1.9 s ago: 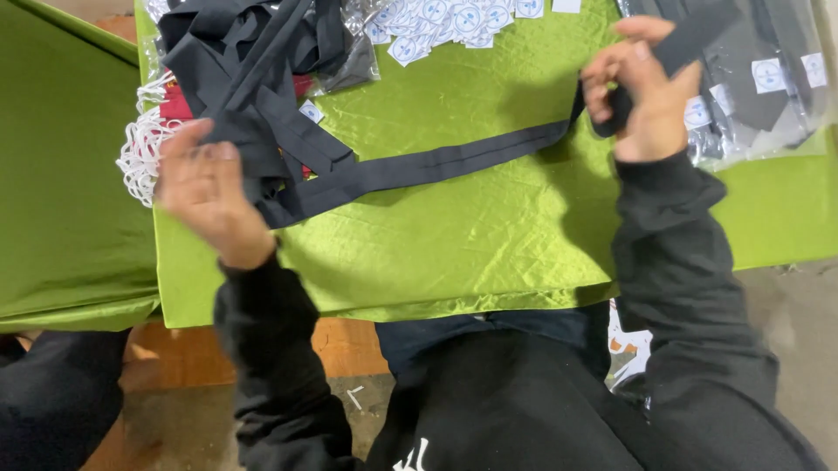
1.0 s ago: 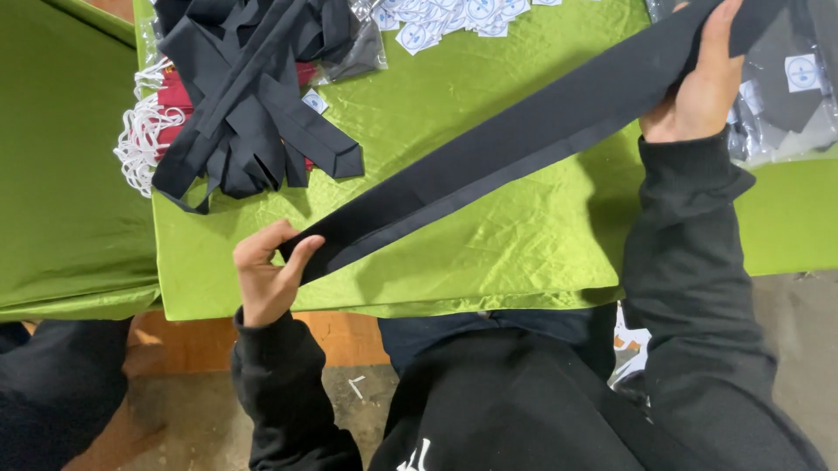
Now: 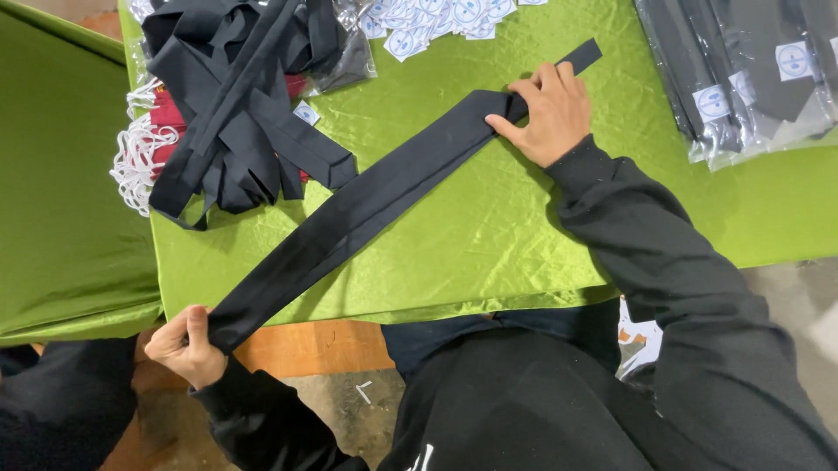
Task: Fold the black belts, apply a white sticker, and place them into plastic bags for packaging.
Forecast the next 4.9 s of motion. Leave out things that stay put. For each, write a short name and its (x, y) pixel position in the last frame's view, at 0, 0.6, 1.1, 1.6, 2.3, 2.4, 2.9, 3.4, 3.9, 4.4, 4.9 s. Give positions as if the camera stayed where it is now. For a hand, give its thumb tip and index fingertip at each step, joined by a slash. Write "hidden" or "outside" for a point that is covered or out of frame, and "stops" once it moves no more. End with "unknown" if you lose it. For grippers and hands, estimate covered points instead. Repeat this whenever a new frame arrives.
left hand: (194, 303)/(215, 323) (235, 283)/(230, 292) (228, 311)/(199, 313) (222, 295)/(205, 293) (221, 300)/(203, 296) (217, 301)/(196, 298) (219, 293)/(204, 293) (217, 291)/(202, 292) (441, 190)/(415, 153) (318, 264)/(276, 240) (219, 301)/(191, 293)
right hand: (490, 114)/(516, 85) (525, 93)/(531, 74) (559, 62)/(581, 66) (598, 51)/(611, 26) (429, 205)/(408, 168) (437, 194)/(425, 154) (433, 175)/(417, 133) (551, 73)/(570, 32) (423, 157)/(411, 124) (426, 159)/(411, 125) (493, 120)/(492, 89)

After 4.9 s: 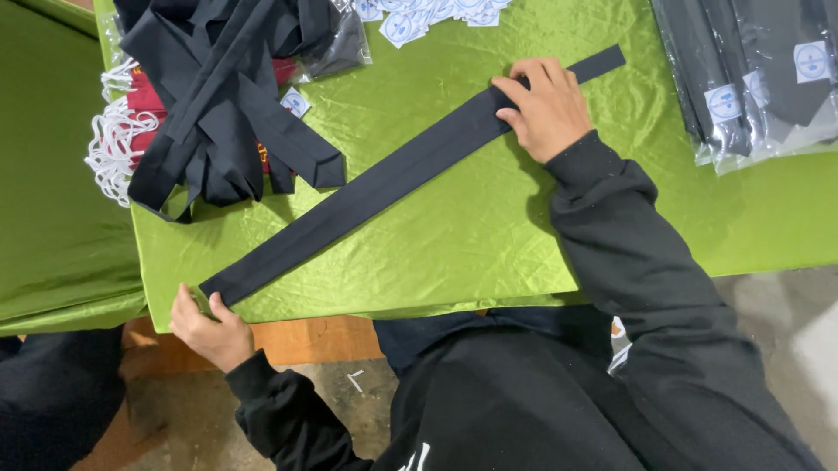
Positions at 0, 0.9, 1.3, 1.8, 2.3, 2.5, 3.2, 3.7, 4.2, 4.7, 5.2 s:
black necktie (belt): (376, 188) (395, 177) (390, 175) (390, 175) (390, 175) (390, 175) (390, 175) (390, 173) (387, 172) (378, 177) (377, 178)
left hand: (212, 294)/(182, 286) (206, 284)/(213, 271) (391, 204)/(381, 178) (377, 202)/(377, 183) (407, 228)/(392, 192) (405, 227)/(391, 191) (403, 227)/(392, 192) (404, 226)/(391, 191) (400, 227)/(389, 192) (519, 156)/(500, 114) (469, 103)/(460, 79)
right hand: (500, 112)/(500, 80) (557, 88)/(544, 87) (422, 169)/(415, 142) (533, 73)/(544, 57) (427, 164)/(430, 109) (413, 225)/(386, 188) (446, 133)/(456, 84) (579, 47)/(598, 20) (559, 70)/(552, 32) (547, 76)/(527, 78) (550, 85)/(532, 65)

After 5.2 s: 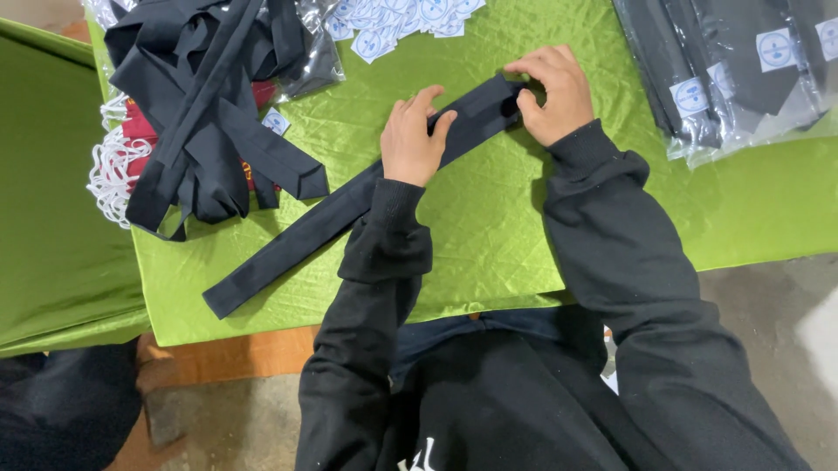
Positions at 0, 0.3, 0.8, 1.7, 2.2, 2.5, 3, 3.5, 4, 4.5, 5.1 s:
left hand: (450, 113)/(441, 90) (369, 165)/(349, 145) (222, 298)/(212, 305) (215, 304)/(203, 307) (208, 313)/(197, 310) (204, 301)/(172, 309) (460, 153)/(446, 125) (433, 134)/(450, 128) (469, 151)/(459, 143) (446, 141)/(460, 136) (454, 168)/(455, 146)
right hand: (529, 90)/(510, 72) (502, 96)/(498, 79) (545, 90)/(526, 96) (498, 113)/(515, 120) (509, 105)/(513, 113) (520, 111)/(518, 103) (531, 88)/(516, 89) (522, 86)/(515, 86) (523, 82)/(517, 84) (522, 79)/(516, 85) (486, 115)/(487, 118)

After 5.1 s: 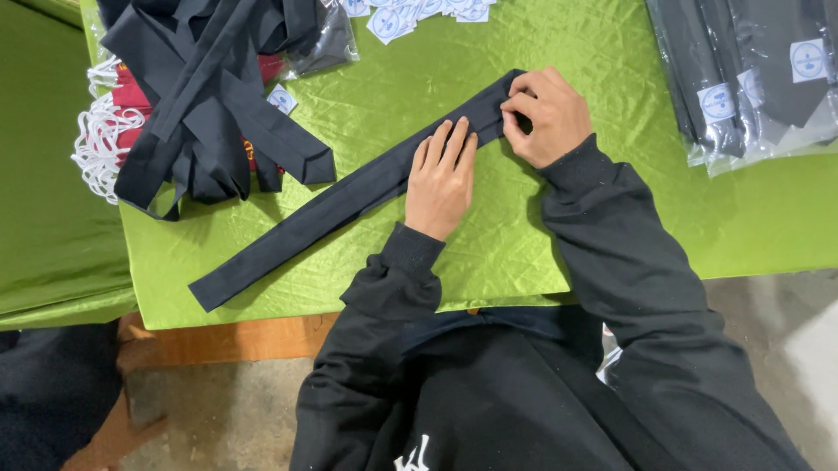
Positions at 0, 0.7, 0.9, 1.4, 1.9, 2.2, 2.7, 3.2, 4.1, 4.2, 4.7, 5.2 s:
black necktie (belt): (369, 184) (366, 184) (362, 188) (363, 186) (361, 185) (355, 186) (356, 180) (362, 181) (413, 146) (416, 144) (441, 140) (445, 136)
left hand: (470, 159)/(472, 137) (210, 293)/(184, 281) (194, 292)/(158, 298) (187, 290)/(189, 302) (188, 290)/(188, 306) (160, 291)/(141, 299) (254, 183)/(242, 171) (197, 286)/(172, 293) (406, 172)/(398, 138) (397, 175)/(395, 134) (389, 201)/(381, 170) (359, 199)/(381, 179)
right hand: (507, 105)/(507, 109) (505, 106)/(505, 111) (504, 107)/(503, 113) (501, 108)/(503, 112) (499, 107)/(500, 109) (503, 102)/(499, 99) (470, 122)/(468, 126) (485, 97)/(486, 104) (424, 193)/(422, 167) (435, 150)/(436, 153) (511, 91)/(523, 56) (409, 213)/(387, 164)

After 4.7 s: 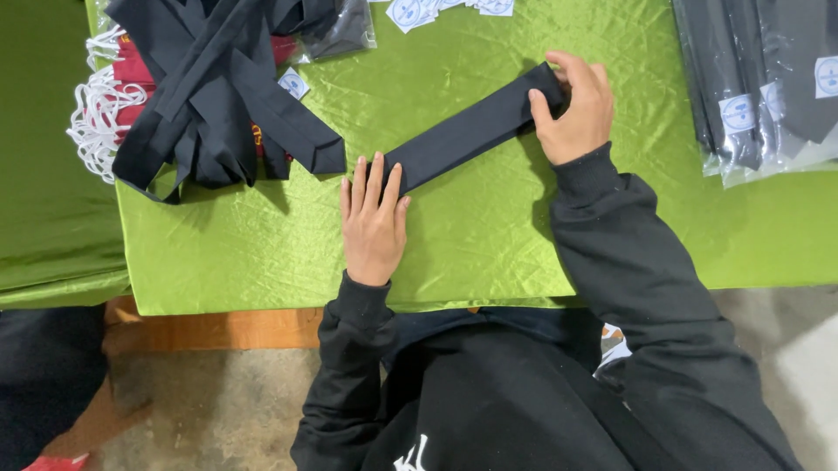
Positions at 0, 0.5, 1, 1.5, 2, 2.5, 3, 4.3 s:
black necktie (belt): (461, 137) (465, 134) (469, 140) (535, 159) (527, 144) (532, 134) (518, 138) (520, 141)
left hand: (404, 196)/(398, 165) (374, 193)/(399, 174) (385, 203)/(383, 179) (533, 115)/(536, 97) (508, 77)/(525, 62) (553, 227)/(540, 187) (419, 97)/(418, 79) (403, 31)/outside
right hand: (535, 92)/(550, 57) (424, 210)/(407, 159) (557, 74)/(558, 61) (545, 65)/(547, 16) (537, 74)/(540, 27) (540, 55)/(554, 77) (522, 72)/(551, 23) (582, 39)/(579, 17)

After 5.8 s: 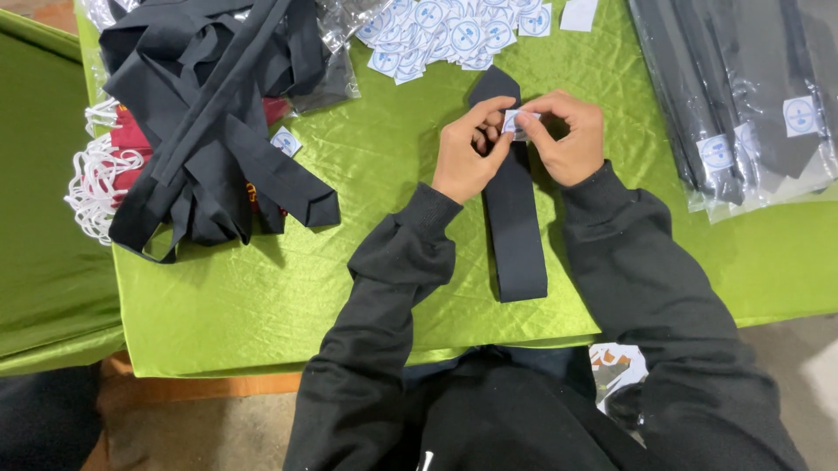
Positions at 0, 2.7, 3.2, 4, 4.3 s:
clear plastic bag: hidden (496, 31) (477, 63) stops
left hand: (507, 137)/(509, 103) (475, 93)/(445, 52) (459, 89)/(449, 75) (469, 92)/(448, 71) (448, 88)/(442, 71)

